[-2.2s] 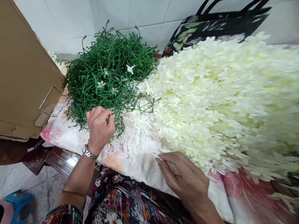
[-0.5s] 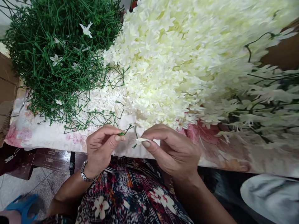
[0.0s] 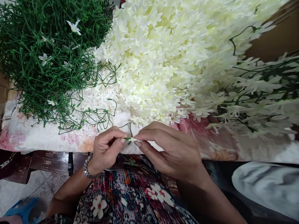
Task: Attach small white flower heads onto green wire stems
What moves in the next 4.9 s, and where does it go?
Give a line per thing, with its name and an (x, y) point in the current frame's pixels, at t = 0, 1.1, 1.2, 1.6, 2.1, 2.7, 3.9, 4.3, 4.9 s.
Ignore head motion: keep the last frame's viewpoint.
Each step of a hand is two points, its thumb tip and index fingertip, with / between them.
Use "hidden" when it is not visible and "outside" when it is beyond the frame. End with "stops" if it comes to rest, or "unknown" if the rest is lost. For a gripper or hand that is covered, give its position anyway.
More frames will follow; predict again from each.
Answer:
small white flower head: (135, 140) (130, 134) (129, 134) (129, 134) (129, 137) (132, 137) (113, 140) (110, 142) (108, 130)
left hand: (124, 140)/(129, 141) (124, 136)/(128, 136) (123, 135)/(127, 136) (124, 134)/(128, 137) (124, 135)/(127, 137) (128, 139)/(132, 139) (120, 143)/(116, 141) (121, 141)/(124, 142) (119, 130)/(121, 128)
right hand: (141, 144)/(136, 140) (132, 137)/(131, 138) (130, 137)/(129, 137) (130, 137)/(128, 136) (134, 144)/(133, 127) (138, 140)/(134, 139) (134, 144)/(127, 140) (132, 140)/(127, 132) (137, 125)/(136, 121)

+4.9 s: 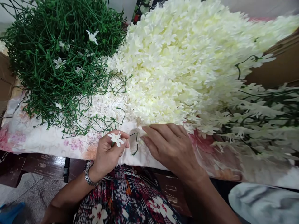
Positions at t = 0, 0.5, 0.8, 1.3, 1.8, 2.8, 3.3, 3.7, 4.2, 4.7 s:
green wire stem: (136, 134) (136, 135) (135, 136) (133, 135) (135, 137) (138, 136) (135, 135) (132, 135) (143, 138) (142, 135)
small white flower head: (116, 139) (115, 137) (132, 155) (111, 141) (110, 130) (118, 145) (142, 161) (142, 156) (138, 150) (120, 147)
small white flower head: hidden hidden hidden (124, 142) (120, 132) (132, 141) (137, 144) (142, 147) (149, 150) (142, 147)
left hand: (128, 140)/(130, 138) (113, 139)/(121, 130) (126, 155)/(140, 149) (124, 142)/(122, 143) (121, 131)/(121, 131) (129, 144)/(133, 141) (129, 156)/(145, 154) (130, 153)/(146, 151) (145, 152)/(155, 149) (138, 147)/(142, 143)
right hand: (146, 136)/(145, 132) (146, 144)/(144, 141) (146, 146)/(144, 146) (136, 147)/(128, 145) (135, 117)/(137, 124) (152, 143)/(149, 146) (158, 147)/(157, 146) (153, 142)/(150, 142) (160, 148)/(157, 146) (156, 155)/(148, 148)

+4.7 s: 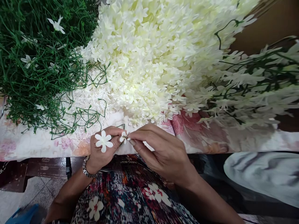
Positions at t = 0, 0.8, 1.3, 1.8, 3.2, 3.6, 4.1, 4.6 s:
small white flower head: (104, 141) (106, 144) (108, 143) (108, 141) (109, 146) (114, 146) (118, 144) (120, 144)
small white flower head: (124, 138) (124, 138) (125, 142) (126, 140) (129, 143) (130, 144) (128, 144) (127, 143)
left hand: (121, 138)/(124, 133) (120, 138)/(127, 136) (123, 141)/(127, 140) (123, 140)/(124, 139) (122, 144)/(125, 143) (124, 145)/(127, 147) (121, 144)/(125, 149) (118, 145)/(123, 149)
right hand: (137, 143)/(128, 137) (131, 143)/(127, 139) (131, 144)/(129, 143) (130, 143)/(125, 138) (135, 143)/(132, 144) (136, 145)/(134, 146) (134, 144)/(132, 146) (132, 143)/(131, 147)

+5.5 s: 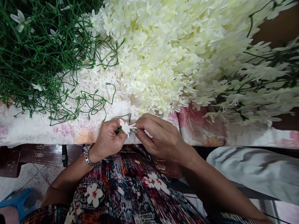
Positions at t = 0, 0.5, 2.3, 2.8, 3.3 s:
green wire stem: hidden hidden (129, 119) (131, 128) (131, 118)
left hand: (125, 130)/(129, 132) (131, 132)/(132, 136) (117, 121)/(119, 124) (119, 130)/(126, 127) (122, 124)/(133, 125)
right hand: (137, 130)/(134, 132) (144, 136)/(138, 133) unknown

